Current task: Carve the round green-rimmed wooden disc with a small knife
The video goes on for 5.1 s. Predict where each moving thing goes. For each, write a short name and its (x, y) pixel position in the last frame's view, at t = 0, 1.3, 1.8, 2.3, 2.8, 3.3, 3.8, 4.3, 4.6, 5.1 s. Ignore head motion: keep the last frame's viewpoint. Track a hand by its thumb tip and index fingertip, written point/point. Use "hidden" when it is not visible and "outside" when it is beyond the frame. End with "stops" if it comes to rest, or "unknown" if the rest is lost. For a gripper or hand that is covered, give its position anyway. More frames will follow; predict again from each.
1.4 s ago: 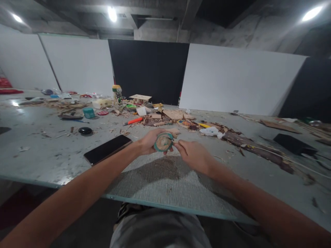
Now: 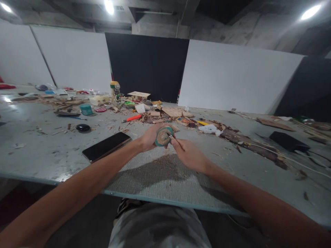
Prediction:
round green-rimmed wooden disc: (164, 136) (162, 133) (168, 133) (170, 138) (168, 147) (164, 135) stops
small wooden-handled carving knife: (176, 141) (190, 131) (182, 136) (189, 133) (182, 135) (178, 146) (173, 145) (170, 150) stops
left hand: (166, 124)/(176, 130) (165, 121)/(172, 127) (173, 126)/(177, 126) (169, 139)/(177, 127) (173, 135)/(181, 142) (166, 124)/(173, 127) (164, 125)/(170, 125) stops
right hand: (171, 140)/(174, 151) (187, 128)/(192, 141) (173, 138)/(176, 139) (177, 133)/(178, 134) (175, 139)/(177, 139) (174, 147)/(172, 147) (174, 147)/(172, 155) (171, 146)/(169, 154) stops

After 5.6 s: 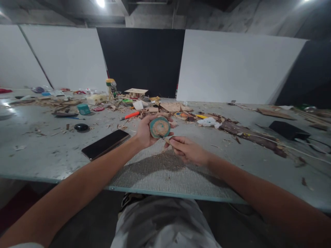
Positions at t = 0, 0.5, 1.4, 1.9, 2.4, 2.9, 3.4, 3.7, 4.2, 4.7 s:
round green-rimmed wooden disc: (160, 127) (159, 127) (162, 141) (162, 142) (160, 134) (161, 131) (161, 130) (160, 129) stops
small wooden-handled carving knife: (169, 138) (172, 137) (175, 146) (175, 146) (171, 142) (168, 143) (166, 144) (168, 143) (167, 141) (167, 140)
left hand: (157, 116)/(166, 116) (158, 117)/(165, 119) (166, 133)/(173, 139) (167, 134)/(173, 138) (162, 125)/(169, 129) (161, 122)/(168, 125) (160, 120)/(169, 122) (158, 120)/(167, 120) (157, 118)/(165, 119) (157, 118)/(166, 117)
right hand: (169, 139)/(166, 148) (173, 139)/(176, 147) (172, 148)/(175, 155) (171, 148)/(173, 152) (169, 144)/(173, 153) (167, 143)/(171, 154) (166, 142)/(171, 154) (166, 144)/(170, 151) (165, 142)/(169, 151) (166, 142)/(170, 148)

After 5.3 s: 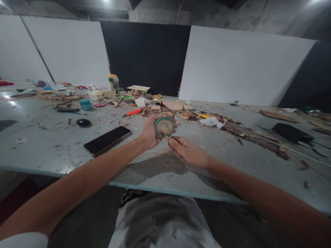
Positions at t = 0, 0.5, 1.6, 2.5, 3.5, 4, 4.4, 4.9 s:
left hand: (161, 116)/(170, 116) (162, 115)/(169, 116) (161, 113)/(168, 113) (159, 110)/(168, 112) stops

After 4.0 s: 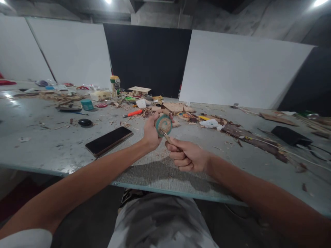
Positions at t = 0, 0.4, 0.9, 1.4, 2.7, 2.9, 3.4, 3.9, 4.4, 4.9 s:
round green-rimmed wooden disc: (163, 125) (163, 125) (164, 125) (164, 125) (164, 126) (172, 126) (174, 129) (174, 129) (170, 121) (169, 119)
small wooden-handled carving knife: (169, 140) (169, 135) (171, 137) (169, 138) (179, 134) (184, 132) (187, 129) (186, 130) (183, 131) (189, 132)
left hand: (158, 112)/(167, 114) (158, 112)/(166, 113) (158, 113)/(166, 115) (158, 113)/(167, 114) (161, 114)/(169, 117) (168, 116)/(175, 118) (176, 130)/(177, 119) (176, 134)/(179, 121) (172, 122)/(172, 115) (169, 122)/(169, 115)
right hand: (168, 137)/(174, 151) (169, 140)/(172, 145) (168, 138)/(174, 147) (168, 136)/(173, 149) (171, 131)/(175, 135) (173, 130)/(178, 134) (180, 130)/(180, 132) (179, 131)/(180, 132) (173, 136)/(173, 133) (180, 128)/(180, 133)

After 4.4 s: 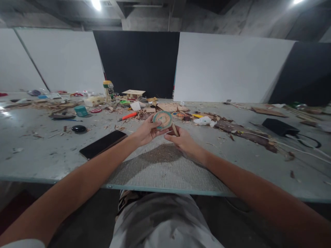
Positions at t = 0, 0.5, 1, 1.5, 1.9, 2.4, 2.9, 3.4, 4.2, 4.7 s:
round green-rimmed wooden disc: (162, 121) (161, 119) (159, 121) (165, 127) (165, 130) (165, 130) (161, 129) stops
small wooden-handled carving knife: (175, 130) (181, 130) (181, 133) (180, 128) (178, 129) (178, 129) (177, 130) (177, 130) (175, 133) (172, 135)
left hand: (164, 122)/(163, 115) (161, 122)/(161, 115) (160, 123)/(159, 116) (165, 128)/(167, 119) (165, 127)/(169, 122) (166, 133)/(170, 122) (165, 131)/(164, 121) (165, 133)/(167, 127) (167, 133)/(168, 127) (164, 134)/(166, 131)
right hand: (165, 136)/(166, 132) (172, 127)/(173, 132) (175, 126)/(170, 126) (170, 131)/(173, 126) (171, 132)/(170, 130) (171, 132)/(171, 130) (175, 132)/(172, 127) (176, 132)/(170, 129) (173, 134)/(167, 131) (171, 135)/(166, 133)

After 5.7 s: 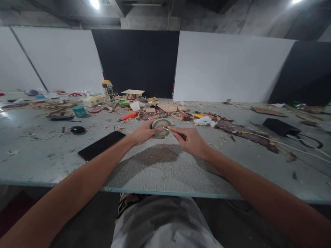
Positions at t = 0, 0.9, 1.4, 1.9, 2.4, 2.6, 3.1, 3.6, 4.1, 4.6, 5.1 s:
round green-rimmed wooden disc: (161, 128) (160, 128) (158, 129) (158, 132) (158, 131) (159, 131) (158, 139) (158, 139) (159, 133) (158, 129) (159, 130)
small wooden-handled carving knife: (175, 132) (171, 134) (168, 135) (172, 135) (172, 136) (171, 136) (172, 139) (171, 138) (170, 137) (171, 134) (170, 134)
left hand: (165, 130)/(167, 122) (165, 136)/(170, 120) (157, 119)/(168, 121) (160, 126)/(167, 124) (159, 125)/(166, 123) (159, 125)/(166, 124) (165, 133)/(169, 135) (166, 131)/(168, 135) (161, 123)/(169, 126) (156, 118)/(168, 119) (157, 119)/(169, 120)
right hand: (175, 134)/(167, 128) (171, 138)/(174, 143) (169, 138)/(169, 144) (171, 138)/(173, 144) (170, 138)/(173, 145) (170, 138)/(173, 144) (170, 141)/(174, 149) (170, 141)/(171, 148) (168, 140)/(167, 144) stops

